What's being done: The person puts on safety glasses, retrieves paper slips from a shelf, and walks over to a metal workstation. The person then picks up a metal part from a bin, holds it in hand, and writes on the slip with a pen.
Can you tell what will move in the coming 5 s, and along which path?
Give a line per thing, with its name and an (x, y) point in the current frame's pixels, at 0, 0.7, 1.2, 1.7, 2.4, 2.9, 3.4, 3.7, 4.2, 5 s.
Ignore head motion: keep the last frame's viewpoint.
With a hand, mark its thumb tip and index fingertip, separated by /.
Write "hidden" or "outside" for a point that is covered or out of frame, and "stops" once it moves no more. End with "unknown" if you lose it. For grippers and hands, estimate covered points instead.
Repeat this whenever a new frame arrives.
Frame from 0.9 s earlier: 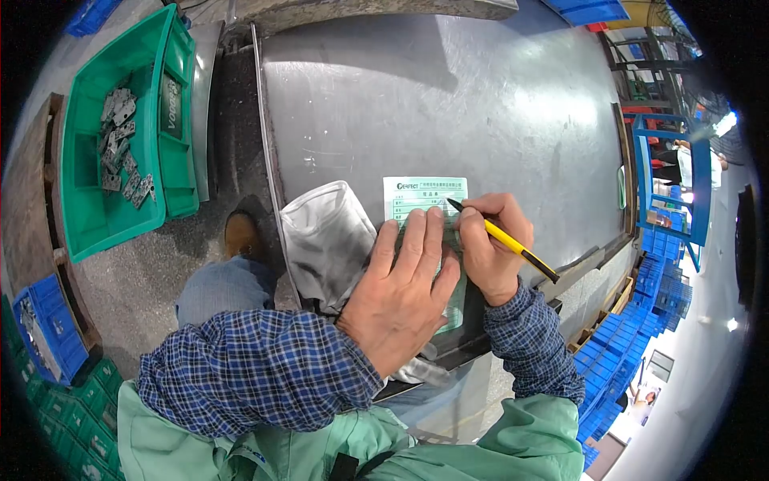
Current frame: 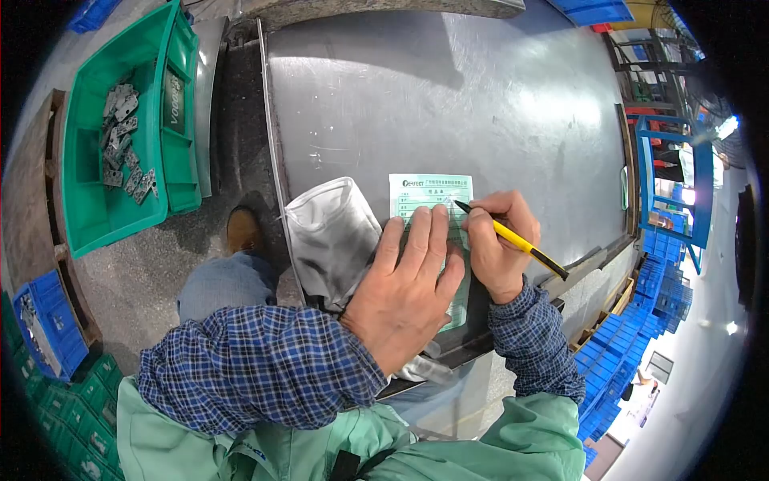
right hand: (478, 209)/(479, 209) (480, 208)/(482, 207) (478, 208)/(481, 207) (485, 210)/(486, 209) (483, 209)/(480, 204) (487, 209)/(484, 206) (486, 207)/(483, 204) (486, 207)/(483, 204) (485, 208)/(483, 207) (491, 197)/(490, 185)

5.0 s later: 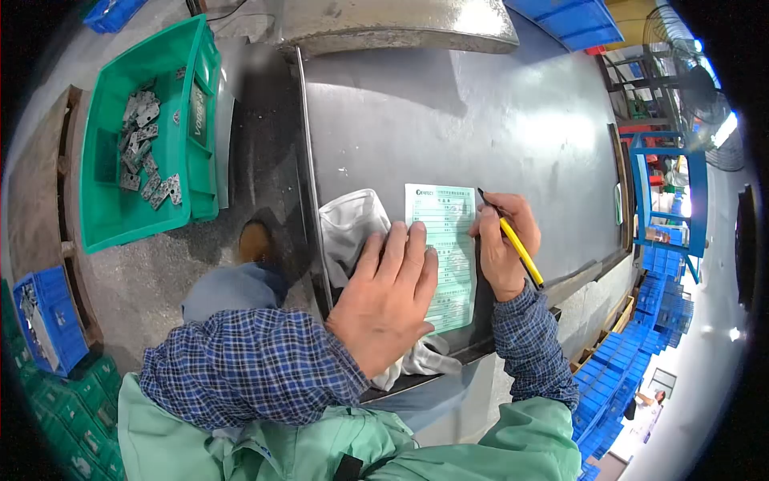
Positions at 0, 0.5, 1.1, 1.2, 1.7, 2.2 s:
yellow and black pen: (512, 237) (487, 237) (480, 246) stops
right hand: (490, 209)/(489, 199) (453, 217)/(453, 211) (445, 222)/(448, 218) stops

